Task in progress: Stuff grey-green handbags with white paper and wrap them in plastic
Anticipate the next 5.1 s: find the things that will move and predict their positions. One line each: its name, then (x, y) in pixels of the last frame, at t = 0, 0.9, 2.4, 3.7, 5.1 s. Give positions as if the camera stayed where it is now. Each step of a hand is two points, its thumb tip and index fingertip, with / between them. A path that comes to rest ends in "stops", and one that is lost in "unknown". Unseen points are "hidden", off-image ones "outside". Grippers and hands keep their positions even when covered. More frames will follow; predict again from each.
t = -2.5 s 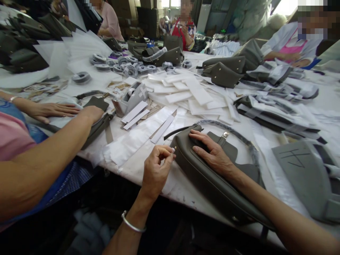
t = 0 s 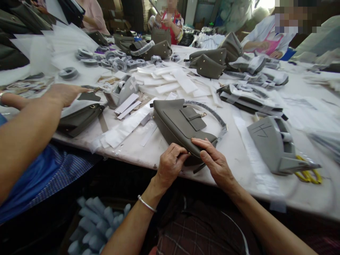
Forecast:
left hand: (188, 153)/(187, 155) (184, 154)/(185, 154) (185, 155)/(183, 153) (187, 156)/(188, 160) (175, 160)/(179, 157)

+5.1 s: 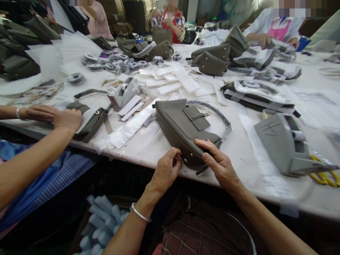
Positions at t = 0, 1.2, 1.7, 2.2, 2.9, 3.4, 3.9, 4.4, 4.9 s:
small white scrap of protective film: hidden hidden (180, 169) (194, 178) (189, 183) (186, 180) (188, 181) (198, 186) (238, 207)
left hand: (178, 161)/(181, 157) (181, 164)/(183, 167) (181, 168)/(171, 160) (198, 183)/(189, 163) (191, 182)/(182, 167) (190, 180)/(179, 169) (190, 181)/(183, 169) (205, 197)/(195, 179) (206, 191)/(198, 177)
right hand: (203, 154)/(196, 143) (203, 154)/(196, 142) (202, 171)/(200, 161) (203, 189)/(192, 184) (194, 186)/(187, 182) (188, 184)/(183, 182) (189, 187)/(185, 188) (203, 200)/(203, 198) (220, 216)/(222, 209)

